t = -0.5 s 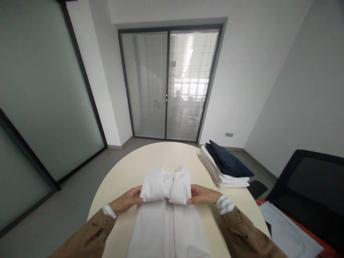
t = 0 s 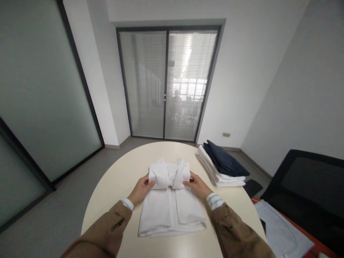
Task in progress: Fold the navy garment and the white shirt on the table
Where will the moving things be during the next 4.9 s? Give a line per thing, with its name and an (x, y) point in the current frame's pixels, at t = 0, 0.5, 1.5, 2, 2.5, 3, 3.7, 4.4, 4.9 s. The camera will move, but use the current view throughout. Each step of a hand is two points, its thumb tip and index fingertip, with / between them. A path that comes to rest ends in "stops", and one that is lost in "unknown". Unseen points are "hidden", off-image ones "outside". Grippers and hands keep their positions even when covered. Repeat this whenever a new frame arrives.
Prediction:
white shirt: (171, 199) (171, 200) (171, 201) (172, 209) (173, 210) (171, 207) (170, 196) (171, 183) (171, 183)
left hand: (157, 181)/(159, 176) (151, 208)/(153, 208) (154, 194)/(154, 184) (153, 212)/(158, 202) (156, 187)/(158, 184) (162, 190)/(159, 176) (153, 203)/(153, 185) (158, 190)/(156, 178) (163, 200)/(157, 179)
right hand: (183, 182)/(180, 177) (192, 201)/(192, 205) (189, 197)/(186, 181) (201, 231)/(183, 205) (188, 180)/(185, 174) (181, 181)/(184, 172) (183, 196)/(184, 183) (184, 191)/(181, 181) (187, 197)/(186, 176)

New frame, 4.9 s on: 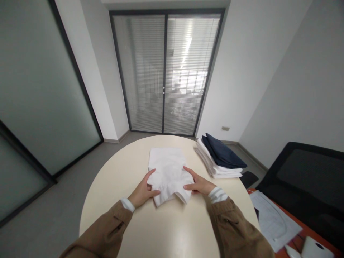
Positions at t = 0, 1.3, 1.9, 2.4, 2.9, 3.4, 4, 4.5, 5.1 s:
white shirt: (169, 175) (168, 169) (168, 169) (168, 173) (170, 179) (172, 188) (171, 184) (171, 186) (173, 187)
left hand: (161, 190)/(155, 171) (156, 183)/(155, 187) (157, 173)/(159, 163) (165, 188)/(167, 177) (154, 172)/(152, 164) (156, 179)/(156, 167) (154, 180)/(157, 172) (153, 175)/(151, 176) (164, 178)/(165, 170)
right hand: (185, 188)/(184, 168) (183, 174)/(184, 175) (173, 184)/(172, 173) (168, 183)/(170, 172) (184, 174)/(187, 166) (188, 174)/(188, 174) (189, 179)/(186, 173) (189, 177)/(187, 177) (189, 172)/(182, 171)

